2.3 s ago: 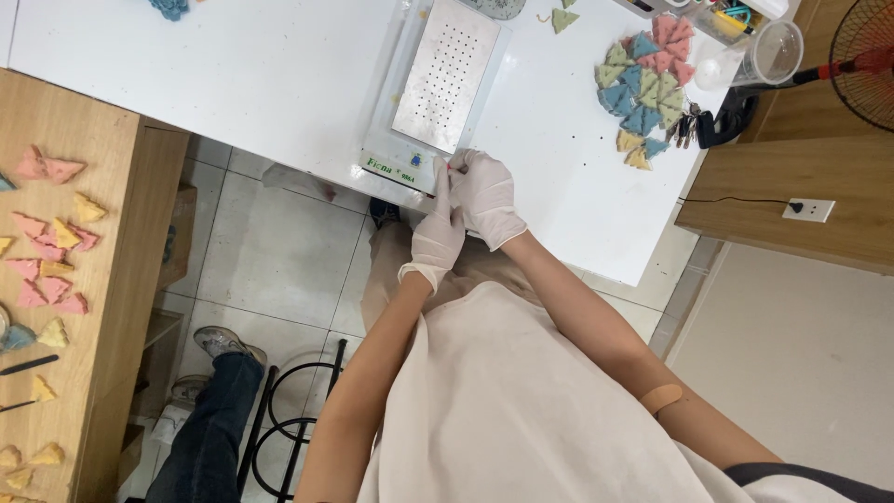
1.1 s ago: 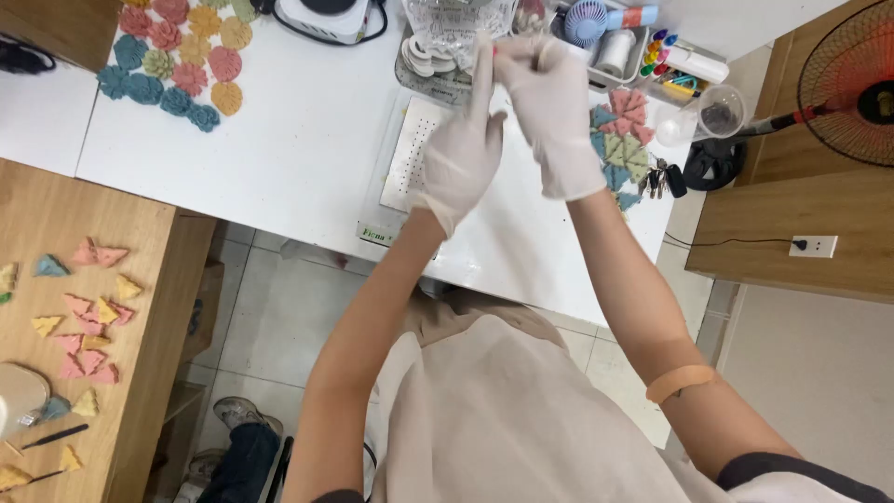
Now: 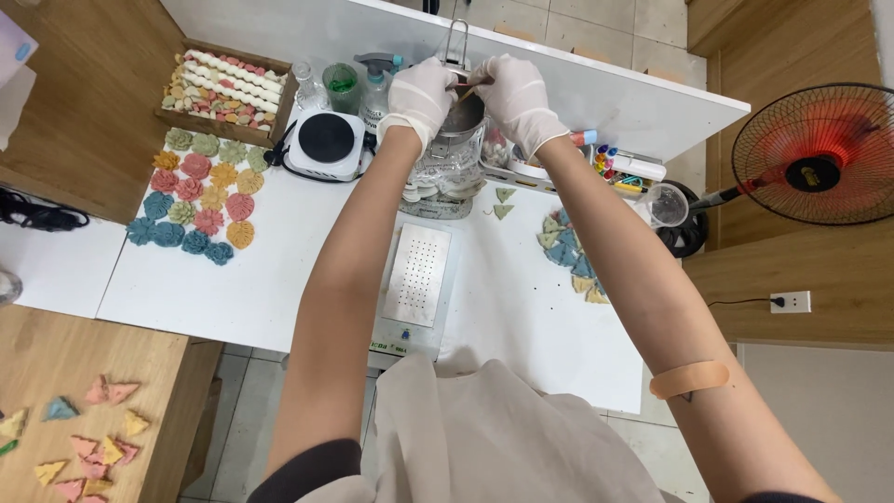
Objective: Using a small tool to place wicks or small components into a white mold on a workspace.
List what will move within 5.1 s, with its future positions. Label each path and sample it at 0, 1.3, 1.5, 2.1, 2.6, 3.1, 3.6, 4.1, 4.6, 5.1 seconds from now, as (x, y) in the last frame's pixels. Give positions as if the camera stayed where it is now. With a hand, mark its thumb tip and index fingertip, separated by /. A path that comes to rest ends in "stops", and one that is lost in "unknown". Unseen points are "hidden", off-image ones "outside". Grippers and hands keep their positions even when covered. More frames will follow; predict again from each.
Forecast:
small pink tool: hidden hidden (467, 102) (470, 104) (464, 108) (473, 97) (397, 241) (337, 411) (435, 325) (438, 342)
left hand: (455, 91)/(458, 86) (462, 111)/(456, 102) (460, 109)/(455, 105) (455, 126)/(445, 111) (456, 119)/(455, 100) (448, 102)/(441, 101) (326, 119)/(371, 97) (251, 282)/(280, 234) (309, 344)/(324, 318) (424, 344)/(428, 339)
right hand: (481, 88)/(473, 82) (479, 105)/(474, 104) (482, 104)/(477, 107) (478, 109)/(483, 107) (473, 111)/(478, 111) (480, 102)/(485, 102) (385, 279)/(386, 235) (341, 406)/(334, 395) (440, 335)/(433, 337) (447, 349)/(438, 358)

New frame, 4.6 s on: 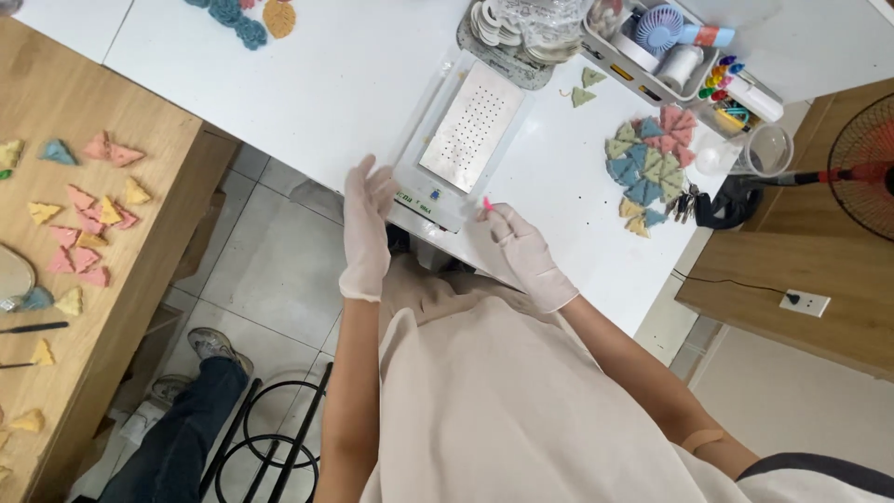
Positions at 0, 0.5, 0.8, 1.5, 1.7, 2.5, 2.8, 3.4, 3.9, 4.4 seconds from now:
small pink tool: (486, 205) (473, 226) (476, 208) (475, 171) (469, 188) (478, 187) (470, 194) (462, 197) (457, 200) (463, 209)
left hand: (355, 173)/(373, 154) (463, 222)/(467, 219) (455, 220)/(454, 212) (447, 222)/(446, 212) (446, 223)/(445, 211) (456, 233)/(433, 192) (470, 244)/(445, 193) (478, 253)/(443, 203) (478, 250)/(450, 210) (478, 253)/(448, 212)
right hand: (488, 217)/(478, 217) (480, 237)/(467, 242) (484, 216)/(475, 206) (487, 177)/(486, 175) (483, 192)/(483, 189) (486, 191)/(487, 191) (478, 197)/(478, 197) (473, 200)/(471, 199) (462, 207)/(474, 211) (460, 210)/(461, 207)

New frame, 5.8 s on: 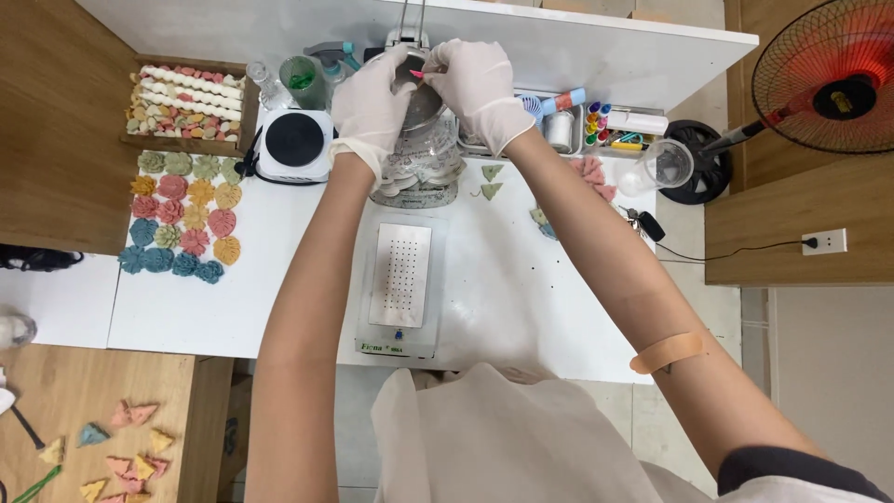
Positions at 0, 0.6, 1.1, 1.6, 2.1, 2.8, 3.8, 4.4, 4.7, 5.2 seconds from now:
small pink tool: (419, 74) hidden hidden (484, 246) (475, 263) (457, 255) (444, 287) (456, 263) (460, 279) (455, 304)
left hand: (408, 80)/(406, 56) (415, 90)/(407, 80) unknown

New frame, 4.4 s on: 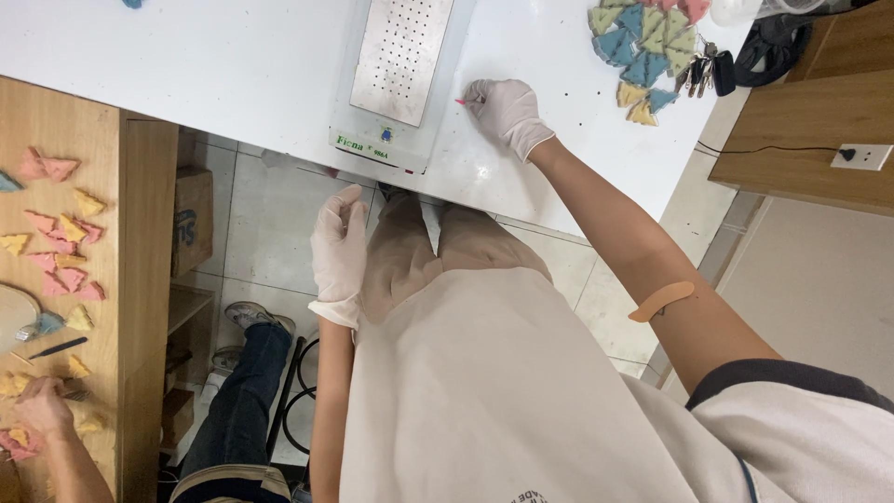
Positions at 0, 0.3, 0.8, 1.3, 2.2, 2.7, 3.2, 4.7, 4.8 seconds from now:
small pink tool: (461, 101) (462, 122) (449, 153) (444, 157) (440, 162) (446, 166) hidden outside outside
left hand: (360, 211)/(357, 192) (361, 212)/(359, 194) (407, 222)/(405, 211) (443, 225)/(411, 182) (453, 201)/(429, 162) (457, 204)/(433, 159) (481, 205)/(453, 158) outside outside
right hand: (470, 105)/(468, 103) (474, 119)/(472, 121) (459, 153)/(457, 152) (452, 155)/(451, 157) (447, 165)/(449, 168) (445, 169)/(449, 170) (467, 167)/(469, 167) outside outside

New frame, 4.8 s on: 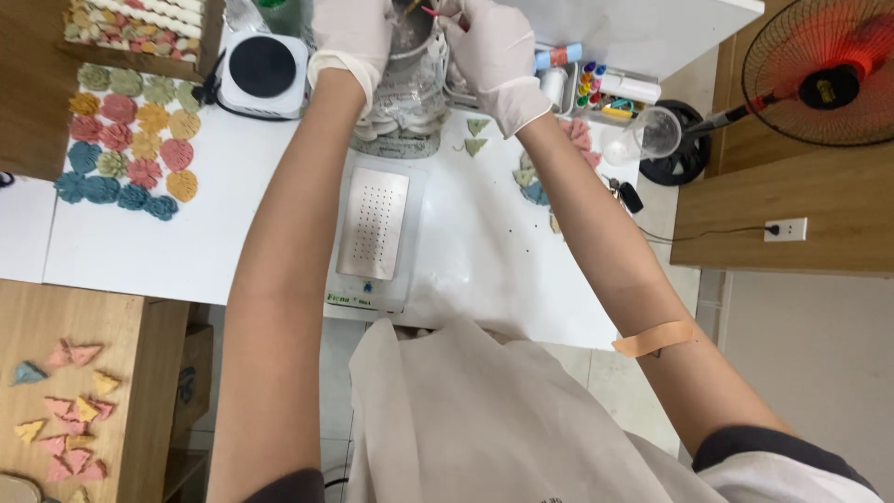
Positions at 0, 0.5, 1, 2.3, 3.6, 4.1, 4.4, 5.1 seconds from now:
small pink tool: (430, 13) (520, 240) (503, 252) (450, 300) hidden hidden (435, 14) (444, 126)
left hand: (387, 14)/(383, 10) (404, 51)/(392, 62) (387, 284)/(381, 260) (464, 338)/(433, 302) (464, 345)/(435, 307) (475, 127)/(441, 68) (414, 28)/outside (385, 69)/(376, 89)
right hand: (440, 24)/(445, 17) (524, 243)/(524, 242) (508, 257)/(509, 255) (456, 300)/(453, 293) (450, 312)/(447, 308) (469, 80)/(472, 85) (447, 16)/(456, 21) (455, 142)/(455, 130)

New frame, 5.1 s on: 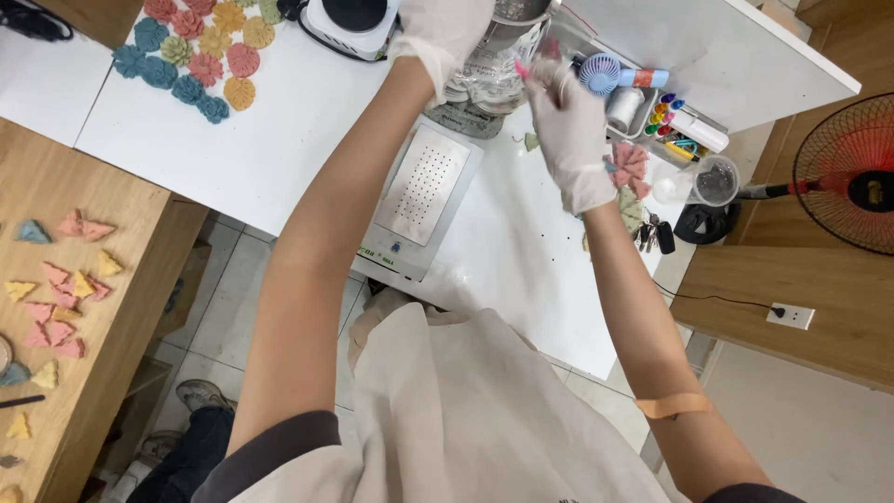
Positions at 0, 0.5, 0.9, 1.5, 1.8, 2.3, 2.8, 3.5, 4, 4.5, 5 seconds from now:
small pink tool: (521, 70) (481, 173) (495, 246) hidden hidden hidden (511, 199) (496, 178) hidden hidden hidden
perforated white metal mold on glass plate: (422, 184) (422, 184) (422, 184) (418, 152) (412, 143) (456, 156) (475, 139) stops
left hand: outside/(464, 14) (359, 164)/(349, 155) (355, 188)/(350, 182) (435, 117)/(442, 116) (414, 123)/(417, 122) (396, 211)/(384, 177) (382, 211)/(352, 193) (413, 232)/(394, 209) (412, 236)/(399, 214) (408, 241)/(398, 220) (409, 246)/(400, 224)
right hand: (526, 88)/(530, 77) (474, 184)/(473, 181) (479, 248)/(480, 251) (453, 276)/(435, 276) (451, 272)/(432, 274) (536, 214)/(518, 232) (523, 201)/(517, 200) (501, 178)/(508, 181) (494, 193)/(500, 193) (494, 199)/(500, 193) (492, 191)/(501, 192)

